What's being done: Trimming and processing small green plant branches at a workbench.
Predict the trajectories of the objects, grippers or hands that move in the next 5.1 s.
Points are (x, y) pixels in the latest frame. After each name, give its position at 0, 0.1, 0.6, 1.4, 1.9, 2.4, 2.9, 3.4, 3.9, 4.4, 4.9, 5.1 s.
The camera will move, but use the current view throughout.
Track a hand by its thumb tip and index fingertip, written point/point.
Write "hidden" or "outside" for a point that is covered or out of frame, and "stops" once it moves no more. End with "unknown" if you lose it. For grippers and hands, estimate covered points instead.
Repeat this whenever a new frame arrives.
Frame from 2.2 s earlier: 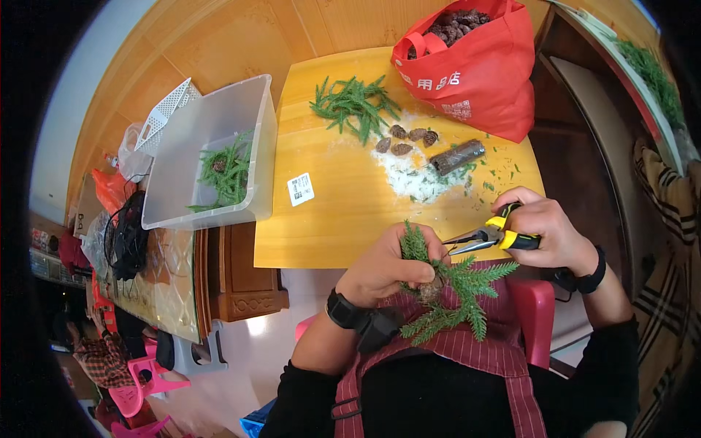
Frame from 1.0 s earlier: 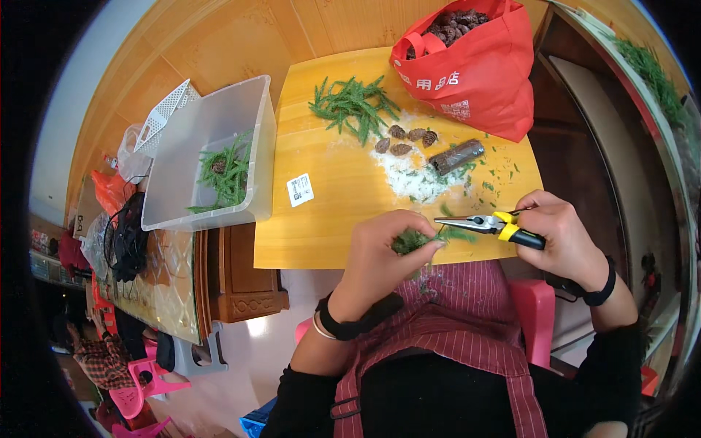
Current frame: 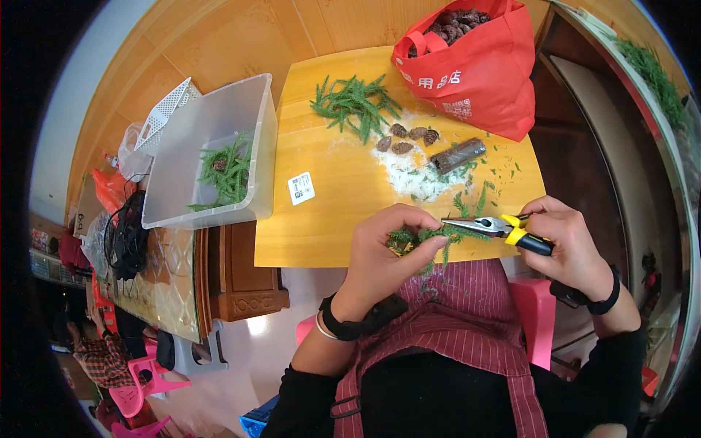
yellow and black needle-nose pliers: (503, 228) (502, 229) (513, 242) (520, 234) (514, 229) (515, 222) (518, 230) (514, 231) stops
green pine sprig with pine cone: (438, 232) (438, 232) (441, 230) (437, 225) (439, 230) (439, 235) (442, 243) (444, 247) (445, 252) (446, 255) (451, 262) (451, 262)
left hand: (437, 244)/(433, 227) (436, 242)/(431, 227) (436, 241)/(435, 224) (427, 231)/(428, 216) (434, 238)/(434, 220) (438, 242)/(437, 227) (445, 248)/(444, 236) (444, 252)/(445, 242) (446, 254)/(447, 244) (445, 258)/(446, 238) (448, 257)/(448, 240) (448, 259)/(450, 243)
right hand: (527, 247)/(535, 240) (527, 246)/(535, 241) (536, 259)/(545, 253) (545, 274)/(555, 256) (543, 248)/(549, 232) (546, 241)/(554, 226) (546, 251)/(553, 233) (542, 247)/(555, 238) unknown

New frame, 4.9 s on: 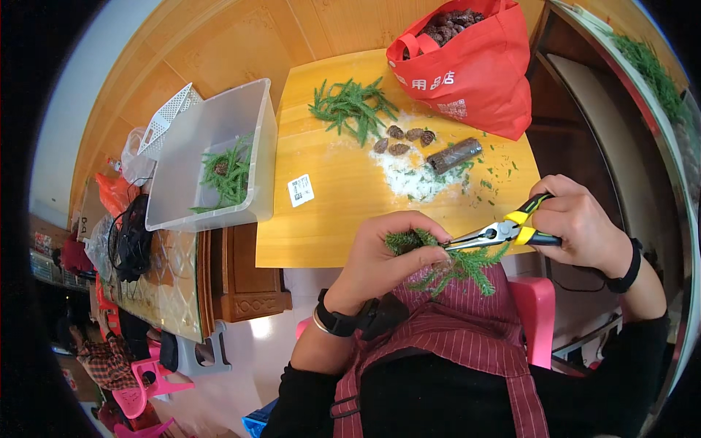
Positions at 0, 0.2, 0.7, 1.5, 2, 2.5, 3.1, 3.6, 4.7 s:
yellow and black needle-nose pliers: (507, 231) (507, 233) (506, 224) (533, 159) (509, 161) (510, 159) stops
green pine sprig with pine cone: (446, 261) (446, 260) (444, 250) (289, 154) (230, 170) stops
green pine sprig: hidden hidden hidden hidden hidden hidden hidden (361, 118) (378, 172)
left hand: (441, 255)/(440, 238) (441, 256)/(442, 241) (437, 261)/(437, 226) (274, 157)/(261, 133) (220, 134)/(206, 109) (346, 187)/(347, 170) (356, 160)/(353, 148) (382, 134)/(378, 136) (348, 172)/(369, 162)
right hand: (533, 242)/(541, 231) (531, 243)/(542, 231) (526, 256)/(544, 234) (542, 180)/(556, 179) (521, 192)/(528, 182) (434, 141)/(436, 140) (425, 168)/(425, 167) (412, 164)/(415, 161) (414, 193)/(416, 183)

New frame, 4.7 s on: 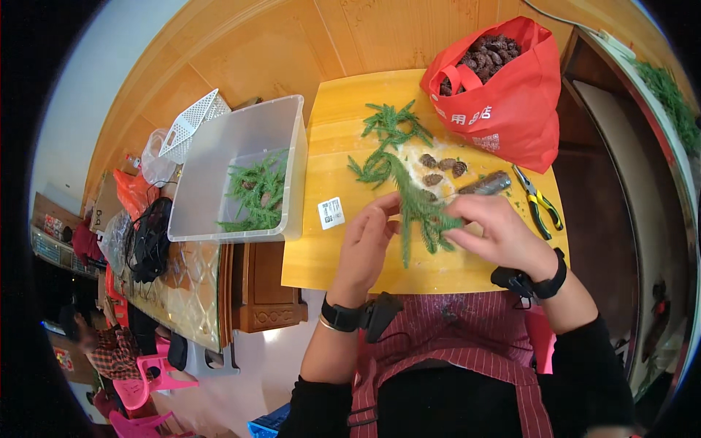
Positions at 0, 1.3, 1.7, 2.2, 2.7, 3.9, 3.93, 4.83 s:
green pine sprig: (416, 208) (462, 225) (468, 228) (472, 238) (469, 238) (467, 233) (467, 233) (441, 240)
left hand: (387, 207)/(407, 197) (466, 271)/(465, 269) (463, 258)/(458, 226) (467, 243)/(463, 235) (461, 247)/(455, 240) (468, 243)/(474, 221) (469, 242)/(475, 222) (429, 215)/(430, 210)
right hand: (451, 232)/(453, 222) (487, 211)/(481, 189) (497, 204)/(490, 190) (488, 221)/(495, 206) (488, 220)/(492, 209) (476, 236)/(481, 224) (477, 236)/(481, 223) (527, 239)/(504, 232)

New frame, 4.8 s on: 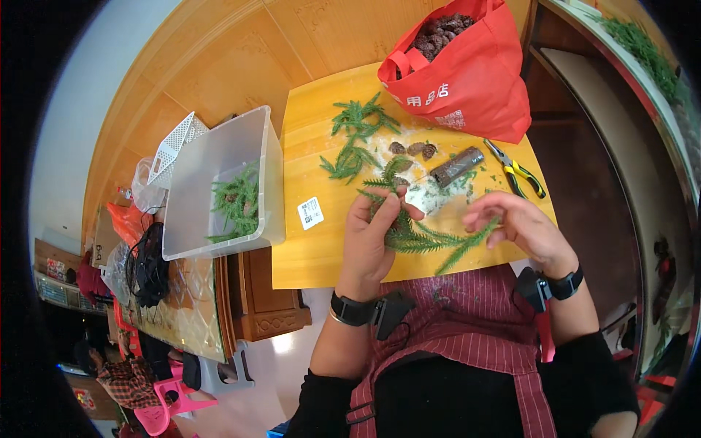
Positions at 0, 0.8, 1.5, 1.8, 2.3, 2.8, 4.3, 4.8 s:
green pine sprig: (407, 222) (441, 224) (448, 230) (450, 230) (449, 225) (451, 225) (451, 235) (444, 221)
left hand: (392, 199)/(392, 194) (419, 217)/(416, 207) (442, 235)/(439, 219) (443, 235)/(436, 216) (439, 225)/(436, 215) (438, 219)/(434, 212) (441, 232)/(438, 224) (443, 223)/(438, 217)
right hand: (498, 210)/(475, 206) (469, 221)/(461, 203) (455, 231)/(449, 206) (458, 232)/(449, 209) (455, 227)/(445, 196) (455, 225)/(451, 201) (463, 235)/(476, 223) (460, 219)/(474, 213)

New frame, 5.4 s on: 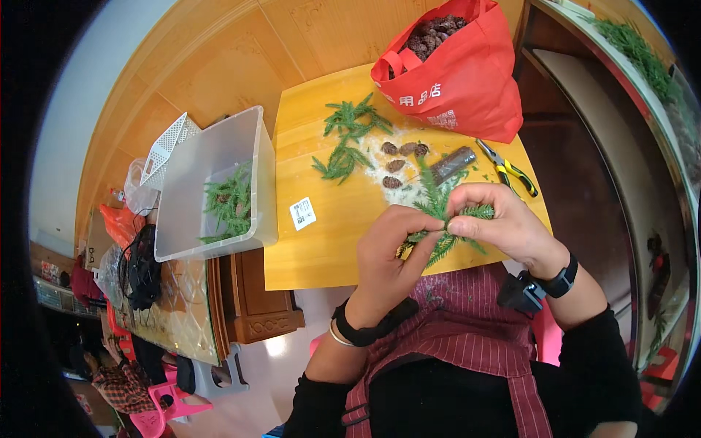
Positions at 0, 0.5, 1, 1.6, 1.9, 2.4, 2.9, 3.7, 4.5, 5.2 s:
green pine sprig: (442, 222) (447, 237) (448, 239) (455, 241) (455, 241) (446, 232) (449, 230) (461, 230) stops
left hand: (434, 234)/(432, 225) (429, 228)/(426, 220) (432, 223)/(428, 214) (443, 240)/(440, 236) (443, 243)/(441, 237) (434, 229)/(432, 221) (437, 241)/(438, 238) (443, 245)/(442, 242) (458, 245)/(448, 227) (454, 244)/(445, 231)
right hand: (450, 231)/(446, 218) (452, 223)/(448, 209) (455, 226)/(453, 221) (465, 245)/(457, 231) (465, 253)/(464, 234) (457, 233)/(467, 221) (460, 246)/(449, 232) (466, 245)/(457, 233) (482, 235)/(477, 216) (468, 251)/(476, 251)

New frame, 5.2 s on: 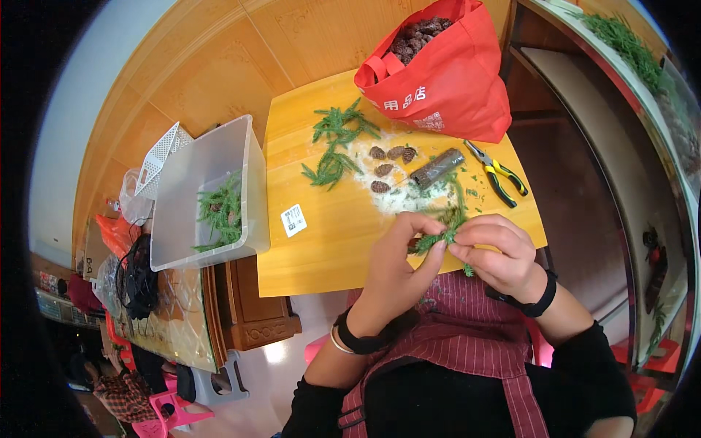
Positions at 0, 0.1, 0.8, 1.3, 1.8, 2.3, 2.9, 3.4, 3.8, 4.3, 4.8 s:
yellow and black needle-nose pliers: (492, 168) (492, 168) (492, 166) (505, 184) (487, 259) (485, 259) (485, 258) (491, 257) (496, 257) (495, 259) (500, 262)
green pine sprig: (449, 232) (448, 236) (434, 209) (416, 198) (425, 198) (430, 198) (433, 198) (435, 199) (440, 202) (443, 205) (435, 208)
left hand: (441, 247)/(432, 233) (445, 252)/(432, 236) (433, 241)/(423, 237) (419, 233)/(409, 236) (427, 236)/(417, 242) (428, 240)/(427, 242) (427, 245)/(433, 240) (428, 244)/(434, 238) (432, 237)/(433, 234) (433, 232)/(428, 231) (450, 250)/(418, 217)
right hand: (455, 253)/(463, 252) (456, 256)/(463, 254) (492, 189)/(500, 157) (522, 208)/(514, 207) (509, 298)/(491, 286) (508, 299)/(481, 283) (507, 297)/(491, 289) (505, 292)/(507, 289) (508, 292)/(514, 288) (504, 300)/(492, 287) (510, 300)/(496, 289)

